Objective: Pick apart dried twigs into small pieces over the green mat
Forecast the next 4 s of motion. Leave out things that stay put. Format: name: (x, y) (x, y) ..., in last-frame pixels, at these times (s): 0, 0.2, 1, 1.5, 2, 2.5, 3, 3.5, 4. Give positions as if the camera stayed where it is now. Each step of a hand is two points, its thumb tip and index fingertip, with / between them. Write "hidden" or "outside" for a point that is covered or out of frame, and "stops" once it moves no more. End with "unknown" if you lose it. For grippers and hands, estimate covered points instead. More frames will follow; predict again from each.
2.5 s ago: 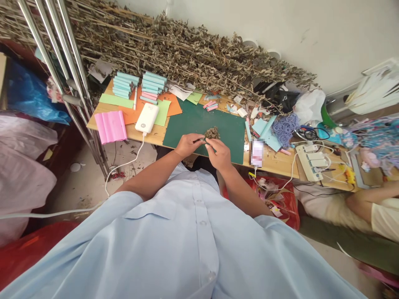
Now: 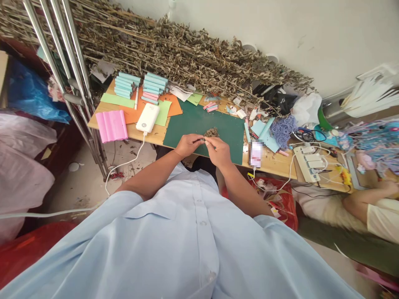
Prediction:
light blue paper tube: hidden hidden hidden (202, 140) (198, 139) (196, 135) (207, 150) (208, 151) (202, 151)
left hand: (204, 142)/(205, 139) (202, 141)/(205, 139) (203, 141)/(204, 139) (204, 141)/(204, 138) (202, 137)/(202, 133) (197, 126)/(195, 127) (213, 140)/(212, 138) (213, 146)/(213, 146) (207, 142)/(208, 146)
right hand: (207, 142)/(202, 139) (205, 143)/(200, 141) (205, 143)/(200, 142) (211, 139)/(209, 140) (215, 144)/(215, 147) (217, 140)/(215, 146) (203, 158)/(213, 133) (204, 160)/(217, 135) (198, 160)/(209, 136)

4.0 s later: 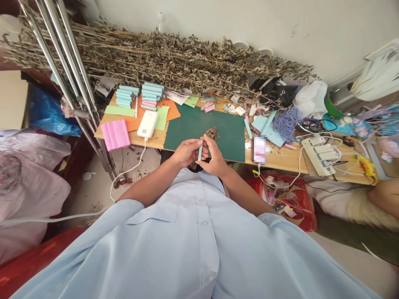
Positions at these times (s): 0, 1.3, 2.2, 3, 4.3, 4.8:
light blue paper tube: (200, 151) (173, 152) (203, 157) (202, 150) hidden hidden
left hand: (204, 142)/(206, 145) (176, 144)/(180, 142) (212, 150)/(206, 160) (198, 153)/(198, 156) (118, 101)/(118, 98) (121, 77)/(122, 74)
right hand: (198, 160)/(205, 135) (185, 149)/(189, 149) (210, 155)/(208, 153) (207, 150)/(205, 147) (222, 145)/(223, 142) (223, 144)/(224, 145)

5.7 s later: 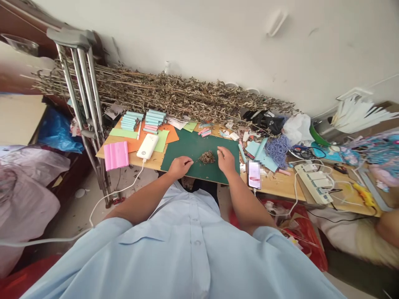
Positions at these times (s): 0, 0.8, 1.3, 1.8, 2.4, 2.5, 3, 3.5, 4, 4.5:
pink paper tube: hidden (205, 138) (209, 153) (206, 168) (193, 165) (192, 165) (189, 160) (196, 164) stops
left hand: (192, 162)/(193, 164) (192, 162)/(193, 164) (198, 162)/(197, 158) (211, 170)/(211, 167) (192, 157)/(194, 161) (190, 155)/(193, 160) (187, 151)/(191, 158) (200, 164)/(197, 162) (201, 166)/(201, 164) (201, 167)/(200, 165)
right hand: (218, 151)/(216, 148) (209, 139)/(207, 138) (209, 154)/(210, 148) (206, 170)/(205, 164) (205, 170)/(206, 169) (208, 170)/(209, 171) (214, 168)/(214, 171) (214, 169)/(213, 172) (213, 169)/(213, 169) (209, 161)/(208, 156)

